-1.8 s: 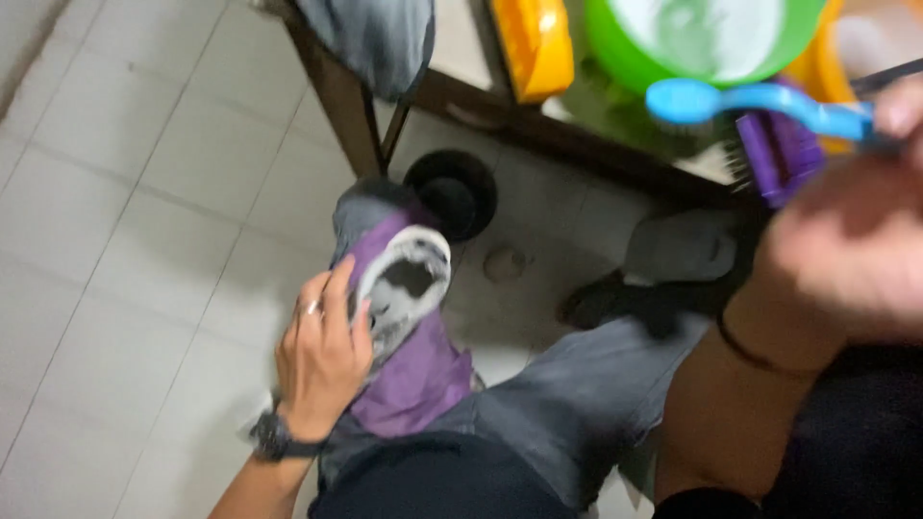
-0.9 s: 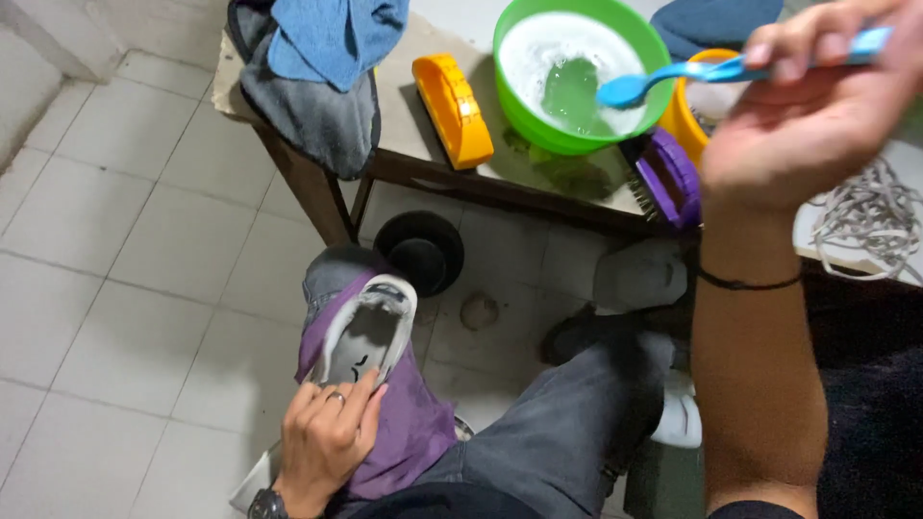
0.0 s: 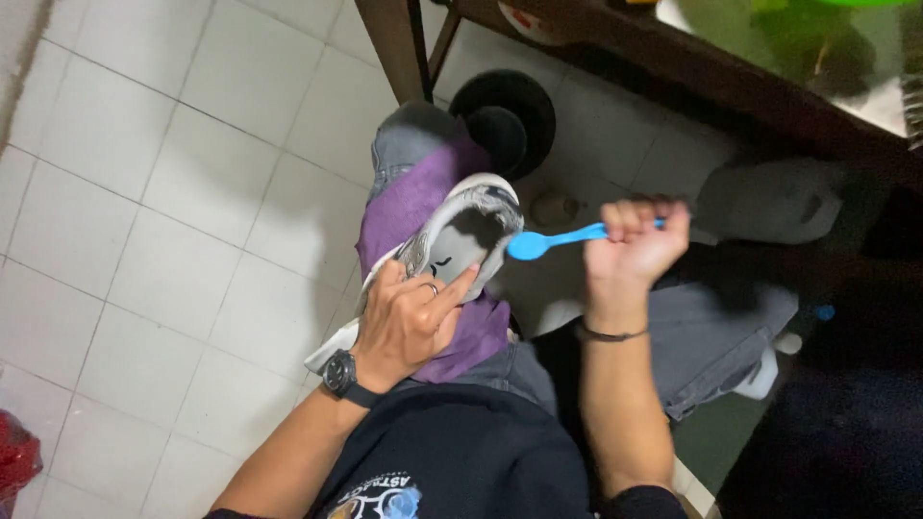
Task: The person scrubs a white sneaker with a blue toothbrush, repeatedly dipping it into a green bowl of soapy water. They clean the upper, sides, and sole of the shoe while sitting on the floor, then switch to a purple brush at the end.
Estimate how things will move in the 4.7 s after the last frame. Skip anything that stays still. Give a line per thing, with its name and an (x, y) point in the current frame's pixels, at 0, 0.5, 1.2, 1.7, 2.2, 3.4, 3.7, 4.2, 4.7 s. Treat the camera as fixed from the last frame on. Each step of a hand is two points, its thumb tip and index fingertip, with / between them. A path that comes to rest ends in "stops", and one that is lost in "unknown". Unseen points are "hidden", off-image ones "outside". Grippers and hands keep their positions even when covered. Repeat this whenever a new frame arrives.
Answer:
blue toothbrush: (594, 232) (574, 240) (575, 259) (575, 265) (568, 277) (598, 244) (619, 238) (618, 247) (582, 246)
left hand: (454, 292)/(477, 269) (457, 294)/(490, 277) (462, 301)/(488, 282) (464, 295)/(480, 283) (475, 293)/(480, 286) (482, 299)/(485, 282) (469, 302)/(487, 280) (471, 295)/(486, 285) (475, 296)/(489, 290)
right hand: (685, 201)/(656, 217) (642, 200)/(623, 223) (656, 207)/(623, 235) (662, 216)/(623, 242) (660, 217)/(618, 245) (676, 216)/(643, 236) (706, 216)/(663, 231) (702, 226)/(655, 239) (670, 222)/(624, 239)

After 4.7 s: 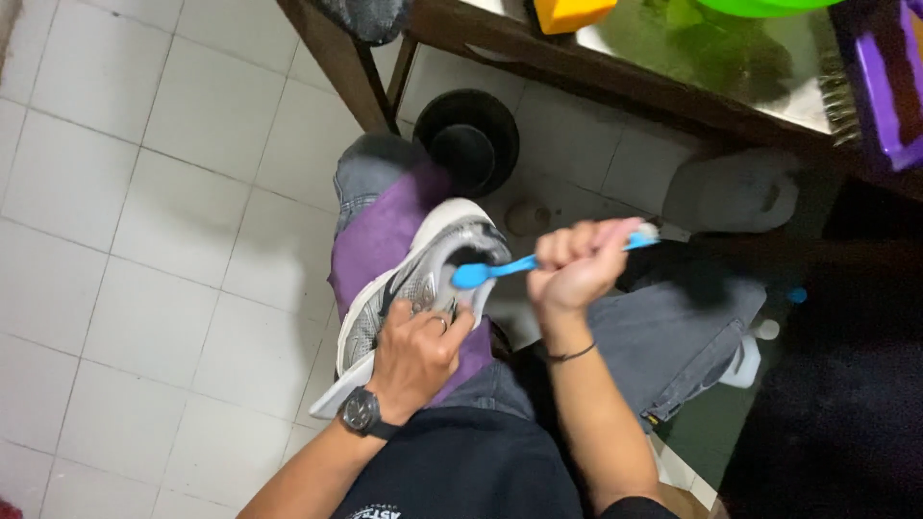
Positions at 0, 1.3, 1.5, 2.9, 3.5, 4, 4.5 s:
blue toothbrush: (552, 258) (682, 212) (835, 239) (842, 203) (583, 231) (597, 247) (636, 207)
left hand: (453, 317)/(466, 310) (432, 324)/(464, 287) (425, 337)/(460, 291) (452, 326)/(471, 293) stops
right hand: (634, 228)/(593, 247) (790, 225)/(722, 230) outside/(920, 249) outside/(910, 189) (663, 187)/(622, 209) (678, 193)/(632, 218) (704, 170)/(662, 193)

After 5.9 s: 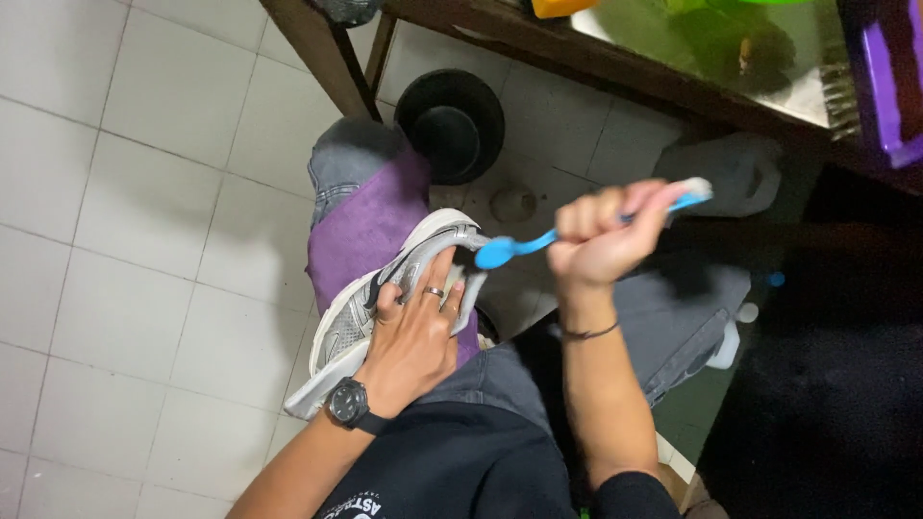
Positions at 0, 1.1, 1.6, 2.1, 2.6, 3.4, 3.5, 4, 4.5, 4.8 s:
blue toothbrush: (591, 226) (586, 327) (551, 284) (566, 271) (543, 287) (549, 281) (554, 278) (559, 307) (536, 308) (557, 284)
left hand: (437, 332)/(457, 289) (440, 323)/(453, 285) (439, 317)/(451, 283) (438, 310)/(445, 314) (443, 309)/(449, 313) (440, 310)/(444, 315) (441, 316)/(447, 320) stops
right hand: (682, 198)/(629, 220) (644, 349)/(612, 324) (623, 260)/(582, 272) (632, 260)/(593, 268) (622, 268)/(584, 273) (622, 271)/(584, 273) (624, 272)/(586, 272) (601, 340)/(550, 321) (595, 354)/(534, 329) (623, 262)/(585, 279)

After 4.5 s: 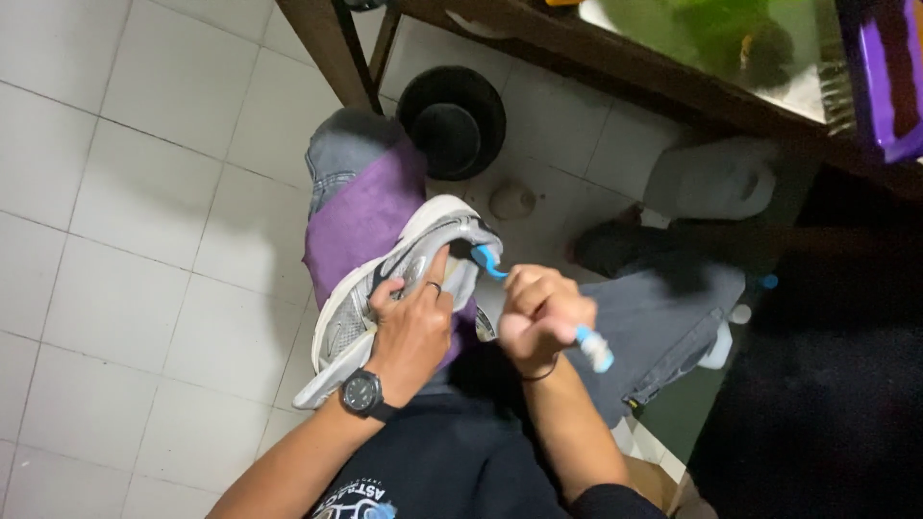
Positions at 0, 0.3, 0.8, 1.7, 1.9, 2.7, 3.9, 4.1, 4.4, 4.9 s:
white and grey sneaker: (397, 283) (399, 292) (397, 285) (396, 306) (395, 305) (400, 298) (408, 295) stops
blue toothbrush: (537, 303) (557, 280) (546, 270) outside outside (684, 246) (558, 271) (550, 280) (562, 274) (553, 274)
left hand: (444, 311)/(447, 317) (441, 309)/(446, 317) (440, 310)/(446, 318) (443, 338)/(460, 330) (429, 344)/(452, 346) (437, 318)/(449, 346) (470, 314)/(464, 331) stops
right hand: (593, 347)/(534, 324) (623, 260)/(585, 276) (612, 240)/(579, 259) outside unknown

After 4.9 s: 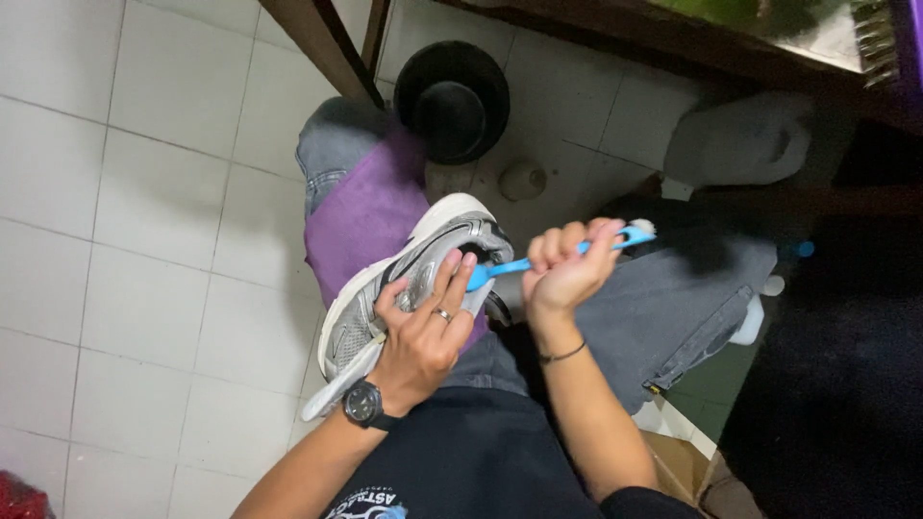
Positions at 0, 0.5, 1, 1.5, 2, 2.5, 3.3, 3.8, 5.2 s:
white and grey sneaker: (407, 285) (411, 282) (398, 286) (397, 281) (396, 292) (395, 292) (383, 313) (327, 360) (416, 368)
blue toothbrush: (558, 255) (596, 296) (600, 244) (658, 182) (644, 176) (629, 191) (770, 246) (796, 262) outside
left hand: (465, 300)/(464, 320) (459, 301)/(455, 314) (445, 301)/(463, 274) (444, 304)/(461, 276) (440, 306)/(458, 278) (438, 307)/(455, 281) (364, 357)/(395, 371) (313, 330)/(291, 319) (508, 256)/(513, 268)
right hand: (616, 225)/(589, 241) (669, 309)/(625, 307) (685, 224)/(647, 237) (754, 158)/(691, 183) (730, 157)/(678, 162) (711, 136)/(665, 182) (888, 259)/(824, 219) outside/(881, 243) outside

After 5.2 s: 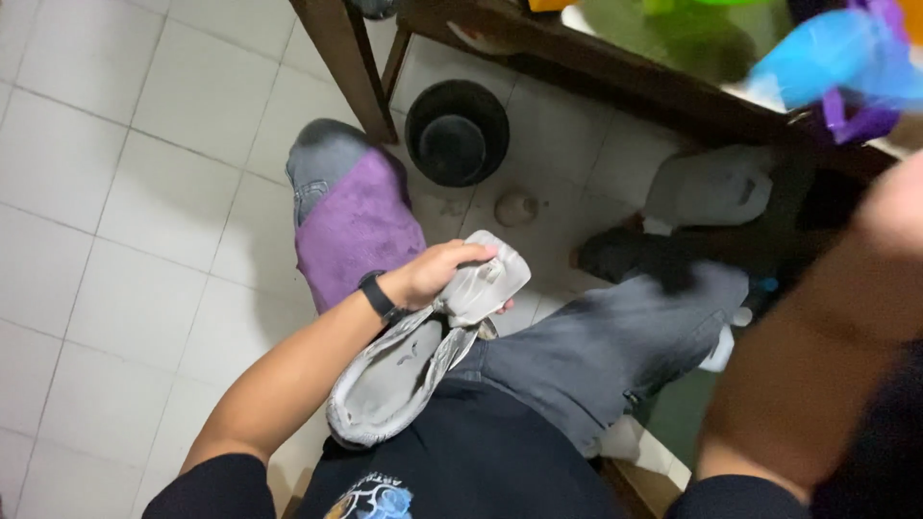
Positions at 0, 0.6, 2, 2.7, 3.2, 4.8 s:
white and grey sneaker: (415, 353) (437, 363) (432, 365) (436, 363) (430, 370) (421, 363)
blue toothbrush: (873, 61) (556, 278) (556, 255) (586, 250) (583, 260) hidden
left hand: (505, 255)/(508, 269) (525, 264)/(522, 289) (509, 265)/(506, 286) (517, 260)/(519, 293) (490, 255)/(493, 284) (479, 247)/(498, 263)
right hand: outside (629, 230)/(594, 257) (609, 213)/(582, 242) (628, 212)/(598, 243) (632, 221)/(600, 248) unknown

